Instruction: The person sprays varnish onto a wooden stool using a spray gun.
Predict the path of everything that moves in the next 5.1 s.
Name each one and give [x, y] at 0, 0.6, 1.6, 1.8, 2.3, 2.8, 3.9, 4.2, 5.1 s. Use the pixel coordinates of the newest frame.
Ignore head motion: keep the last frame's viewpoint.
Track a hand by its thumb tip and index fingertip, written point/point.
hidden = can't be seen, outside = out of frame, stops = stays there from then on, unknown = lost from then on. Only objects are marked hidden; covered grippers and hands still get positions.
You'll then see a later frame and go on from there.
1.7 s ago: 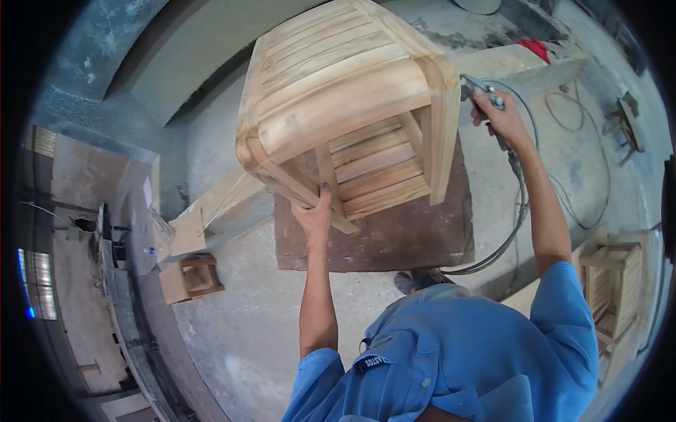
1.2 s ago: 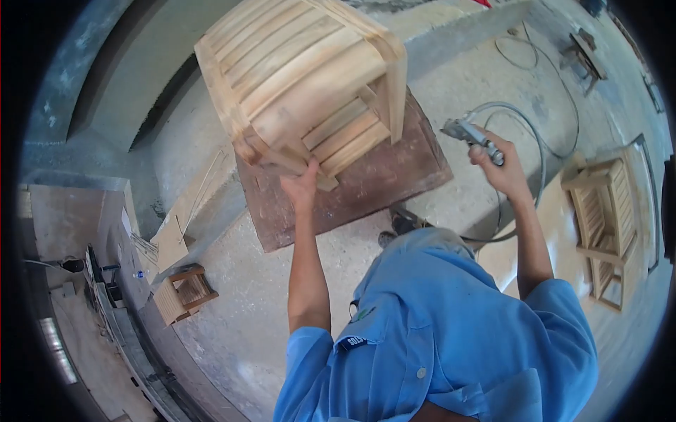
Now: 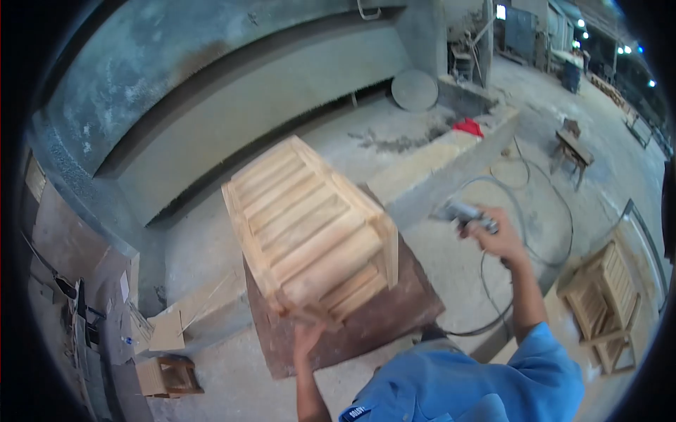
slatted wooden stool: [312, 232] [295, 219] [310, 228] [311, 235] [337, 305] [338, 380] hidden hidden hidden
metal spray gun with hose: [465, 214] [372, 2] hidden hidden hidden hidden hidden hidden hidden
left hand: [321, 321]/[313, 313] [261, 281]/[260, 283] [258, 260]/[260, 273] [265, 268]/[265, 278] [332, 383]/[326, 377] [320, 406]/[316, 384] unknown
right hand: [466, 227]/[459, 213] [371, 7]/[369, 2] [299, 150]/[296, 168] [309, 146]/[306, 161] [336, 220]/[338, 207] [287, 363]/[291, 327] unknown

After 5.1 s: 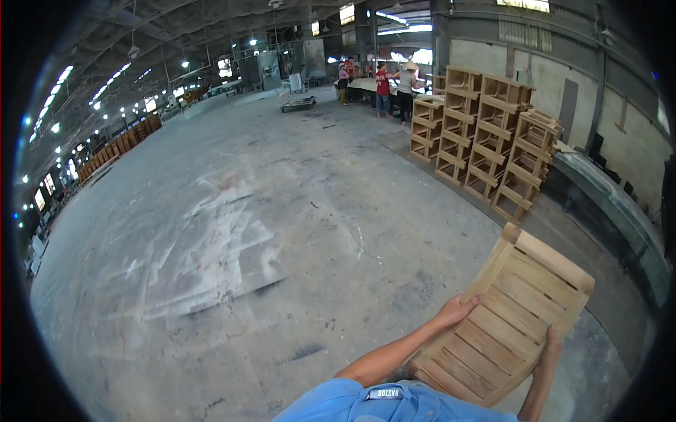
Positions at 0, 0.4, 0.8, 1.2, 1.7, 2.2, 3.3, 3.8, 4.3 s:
slatted wooden stool: [502, 322] [444, 224] [415, 171] [399, 140] [385, 122] [379, 107] [383, 98] [396, 100] [405, 105]
left hand: [480, 296]/[474, 298] [417, 210]/[417, 222] [397, 162]/[398, 172] [384, 136]/[386, 145] [374, 119]/[375, 126] [369, 107]/[370, 113] [377, 97]/[377, 102] [391, 98]/[390, 104] [400, 104]/[399, 109]
right hand: [554, 324]/[551, 322] [480, 222]/[487, 232] [439, 167]/[448, 177] [417, 134]/[422, 141] [399, 117]/[403, 124] [391, 103]/[394, 108] [392, 95]/[394, 99] [403, 98]/[405, 101] [412, 101]/[413, 104]

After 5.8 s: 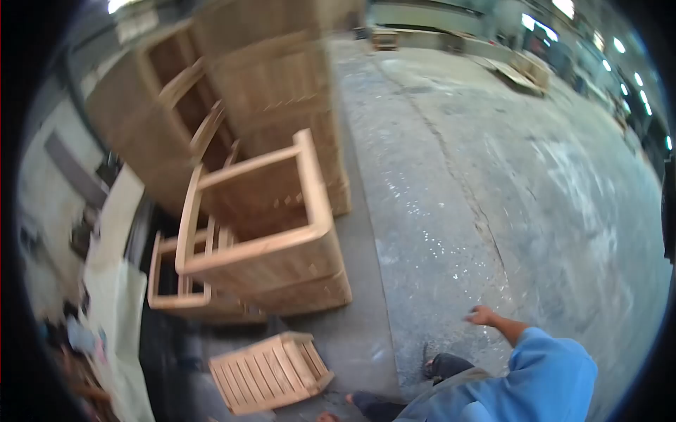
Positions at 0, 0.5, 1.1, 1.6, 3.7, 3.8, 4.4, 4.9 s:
left hand: [331, 405]/[331, 407] [404, 312]/[402, 315] [441, 150]/[438, 153] [440, 146]/[439, 149] unknown
right hand: [464, 323]/[471, 315] [529, 330]/[527, 338] [522, 256]/[521, 264] [528, 150]/[529, 156] unknown

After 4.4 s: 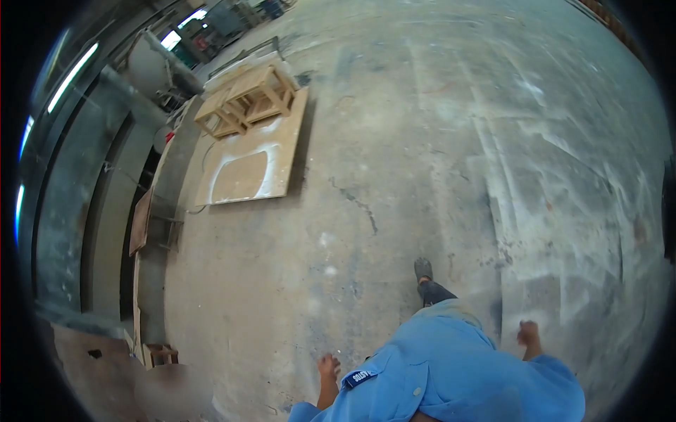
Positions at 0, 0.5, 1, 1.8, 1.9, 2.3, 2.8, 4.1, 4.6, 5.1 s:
slatted wooden stool: [264, 91] [264, 91] [264, 91] [264, 91] [264, 91] [249, 88] [244, 90] [232, 124] [228, 123] [228, 120]
left hand: [331, 353]/[333, 355] [342, 297]/[345, 301] [262, 205]/[264, 210] [247, 182]/[249, 186] [233, 170]/[235, 175] [261, 167]/[265, 172] [285, 161]/[291, 167] [208, 228]/[212, 231] [171, 195]/[172, 198] [208, 125]/[209, 127]
right hand: [516, 325]/[519, 328] [403, 135]/[407, 134] [421, 183]/[426, 188] [283, 82]/[290, 86] [279, 82]/[285, 86] [273, 78]/[278, 82] [263, 80]/[265, 86] [248, 124]/[255, 135] [240, 124]/[248, 136] [237, 123]/[242, 135]

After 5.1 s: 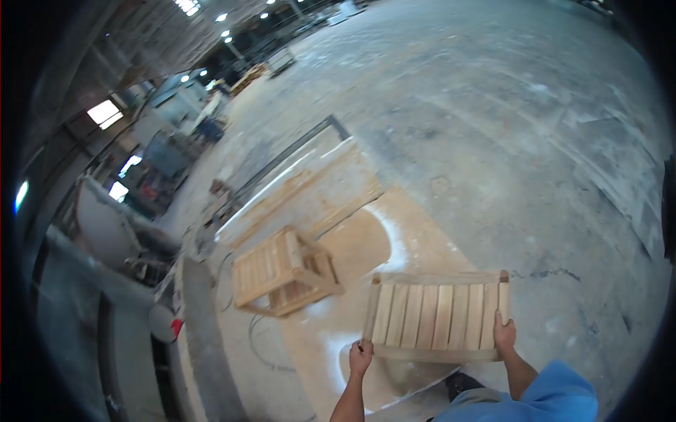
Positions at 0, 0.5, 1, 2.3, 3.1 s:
slatted wooden stool: [436, 316] [435, 318] outside outside outside
left hand: [369, 344]/[360, 342] [379, 325]/[370, 329] outside unknown
right hand: [499, 312]/[507, 322] [502, 312]/[510, 322] [516, 327]/[516, 327] outside [136, 406]/[124, 402]

